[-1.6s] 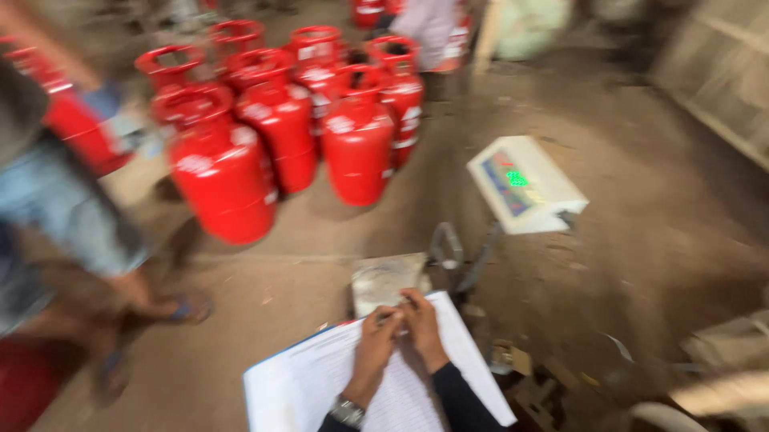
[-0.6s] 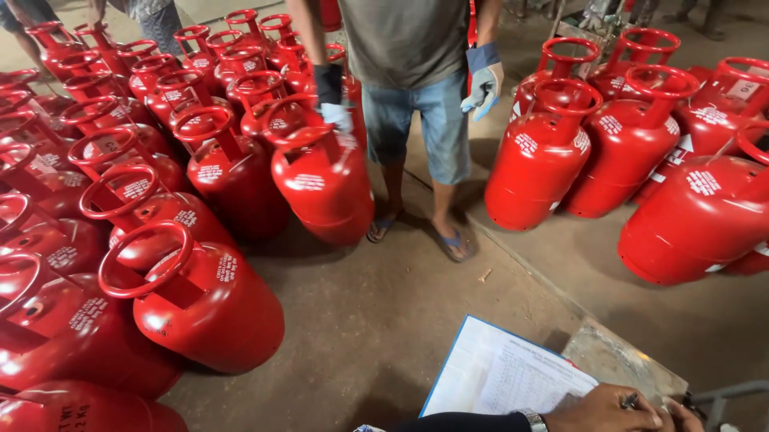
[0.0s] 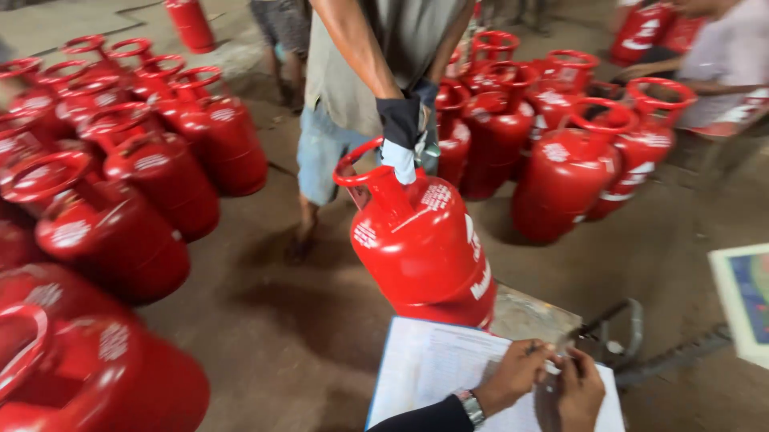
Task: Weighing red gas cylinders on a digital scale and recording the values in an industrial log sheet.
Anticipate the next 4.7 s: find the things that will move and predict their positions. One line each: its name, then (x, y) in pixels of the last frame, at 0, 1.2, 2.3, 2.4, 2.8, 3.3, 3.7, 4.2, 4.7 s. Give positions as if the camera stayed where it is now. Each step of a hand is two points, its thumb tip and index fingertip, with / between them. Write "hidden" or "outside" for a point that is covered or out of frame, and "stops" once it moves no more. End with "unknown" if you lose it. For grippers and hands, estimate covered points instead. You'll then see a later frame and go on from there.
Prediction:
black pen: (535, 349) hidden (524, 388) (524, 388) (512, 378) (497, 380) (508, 382) (517, 376) (518, 428)
white chalk stick: hidden (584, 363) (586, 371) (587, 373) (609, 363) (649, 308) hidden hidden hidden
left hand: (551, 348)/(556, 363) (624, 246)/(632, 231) (546, 392)/(552, 406) (545, 391)/(550, 405) (531, 383)/(539, 400) (519, 386)/(522, 399) (528, 387)/(532, 399) (535, 382)/(537, 395) (520, 404)/(550, 418)
right hand: (567, 360)/(569, 350) (582, 371)/(577, 360) (587, 374)/(583, 362) (587, 372)/(583, 360) (608, 369)/(609, 354) (647, 308)/(651, 304) (635, 284)/(638, 284) (654, 350)/(653, 348) outside/(535, 424)

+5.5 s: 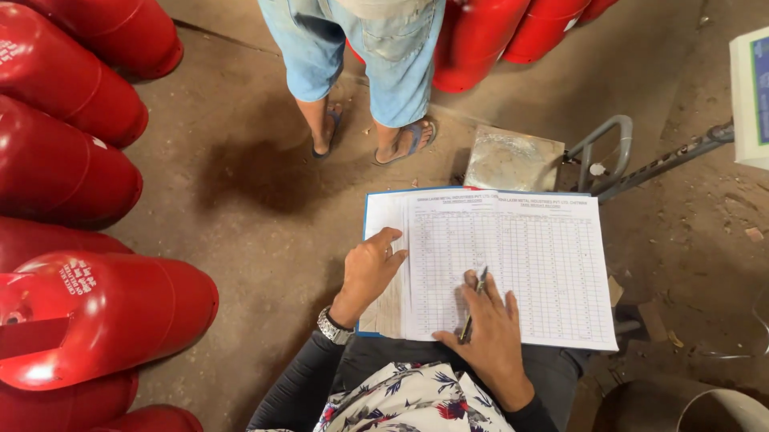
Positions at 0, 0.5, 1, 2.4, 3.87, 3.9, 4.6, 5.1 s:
black pen: (473, 305) (628, 335) (509, 343) (519, 349) (504, 252) (504, 253) hidden hidden
left hand: (404, 253)/(397, 235) (422, 255)/(418, 231) (478, 292)/(482, 234) (479, 299)/(486, 238) (524, 259)/(512, 260) (524, 260)/(511, 260) (545, 105)/(541, 58) (612, 82)/(600, 63)
right hand: (434, 335)/(463, 286) (579, 305)/(622, 290) (489, 320)/(490, 317) (501, 326)/(502, 331) (546, 251)/(547, 242) (546, 251)/(548, 241) (546, 253)/(537, 250) (542, 252)/(532, 250)

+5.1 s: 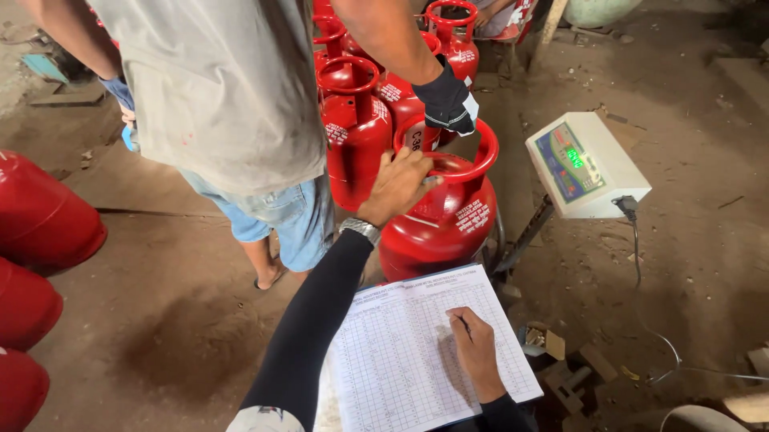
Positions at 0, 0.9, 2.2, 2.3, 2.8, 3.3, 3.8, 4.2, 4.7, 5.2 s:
black pen: hidden (434, 168) (419, 326) (419, 326) (418, 326) (402, 339) (449, 374) (405, 350) (399, 353) (397, 353)
white chalk stick: hidden hidden hidden hidden (460, 216) (423, 335) (409, 375) hidden hidden hidden
left hand: (439, 182)/(428, 172) (445, 169)/(440, 160) (430, 320)/(427, 331) (430, 321)/(426, 334) (430, 323)/(424, 337) (410, 325)/(432, 322) (404, 349)/(427, 355) (367, 371)/(364, 358) (371, 378)/(364, 353) (372, 379)/(364, 353)
right hand: (453, 318)/(446, 318) (448, 318)/(445, 312) (456, 221)/(459, 220) (452, 206)/(455, 204) (463, 219)/(465, 218) (428, 342)/(428, 335) (439, 382)/(438, 374) (390, 347)/(385, 336) (379, 345)/(380, 349) (377, 345)/(380, 351)

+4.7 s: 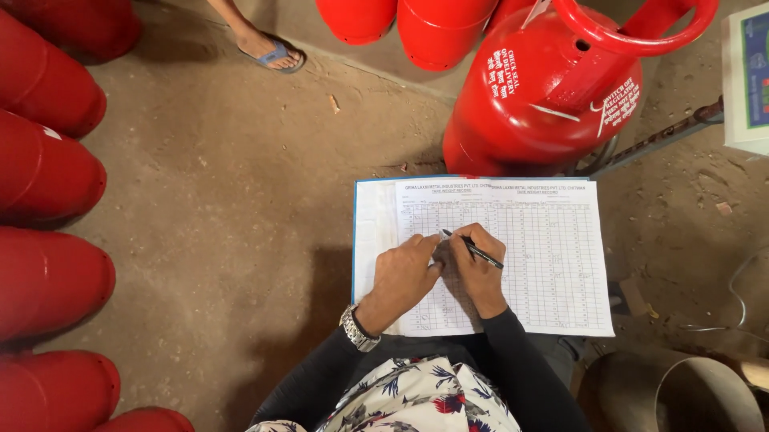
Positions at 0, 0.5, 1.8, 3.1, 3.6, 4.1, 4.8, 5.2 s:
black pen: (476, 250) (475, 250) (486, 259) (499, 186) (500, 189) (498, 192) (497, 193) (490, 190)
white chalk stick: hidden hidden (457, 233) (520, 185) (524, 182) (524, 186) (535, 186) (517, 192)
left hand: (440, 266)/(437, 239) (440, 267)/(437, 239) (458, 234)/(466, 225) (520, 192)/(518, 201) (524, 197)/(520, 207) (522, 202)/(519, 211) (523, 202)/(521, 210) (517, 200)/(513, 200)
right hand: (455, 235)/(455, 239) (454, 235)/(455, 241) (470, 244)/(474, 233) (528, 180)/(528, 169) (527, 183)/(524, 175) (526, 187)/(521, 180) (534, 185)/(533, 175) (535, 183)/(527, 179)

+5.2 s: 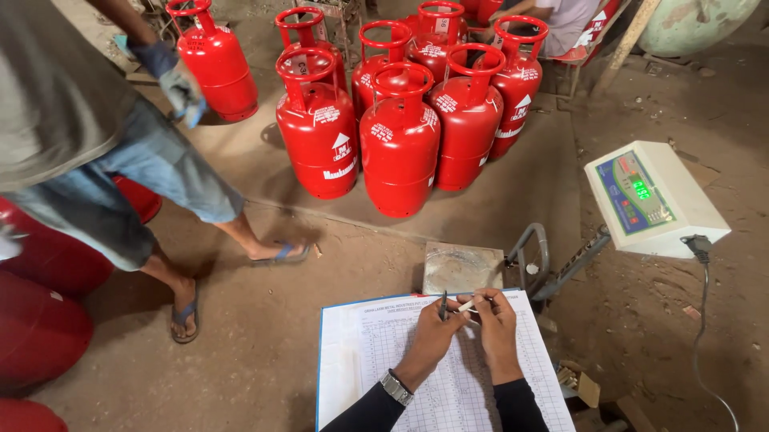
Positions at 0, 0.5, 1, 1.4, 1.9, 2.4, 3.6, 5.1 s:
black pen: (443, 306) (438, 301) (432, 298) (433, 298) (440, 300) (443, 296) (462, 184) (440, 323)
white chalk stick: (466, 306) (463, 304) (462, 301) (463, 301) (466, 305) (487, 306) (490, 301) (517, 219)
left hand: (467, 313)/(464, 313) (458, 303)/(460, 311) (452, 300)/(454, 305) (452, 300)/(455, 306) (464, 308)/(467, 312) (459, 296)/(469, 308) (478, 185)/(481, 166) (454, 324)/(457, 334)
right hand: (479, 296)/(473, 294) (471, 302)/(468, 304) (473, 298)/(467, 298) (474, 298)/(469, 301) (476, 301)/(469, 299) (500, 300)/(494, 305) (485, 301)/(484, 293) (516, 215)/(518, 212)

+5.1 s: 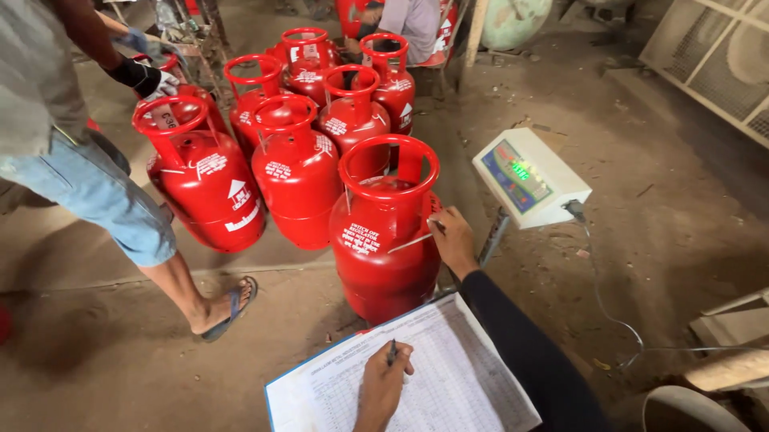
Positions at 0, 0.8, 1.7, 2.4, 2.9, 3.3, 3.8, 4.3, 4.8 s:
black pen: (392, 353) (390, 349) outside outside (503, 412) outside outside stops
blue folder with log sheets: (399, 382) (399, 382) (399, 382) (411, 396) (406, 395) (403, 400) stops
left hand: (405, 349)/(411, 357) (408, 345)/(411, 359) (431, 398)/(425, 383) (321, 386)/(313, 382) (343, 384)/(332, 374) (427, 377)/(420, 353) (425, 397)/(415, 361) stops
right hand: (430, 221)/(432, 218) (456, 279)/(456, 276) (491, 424)/(494, 420) outside/(403, 431) (472, 405)/(489, 380) outside outside stops

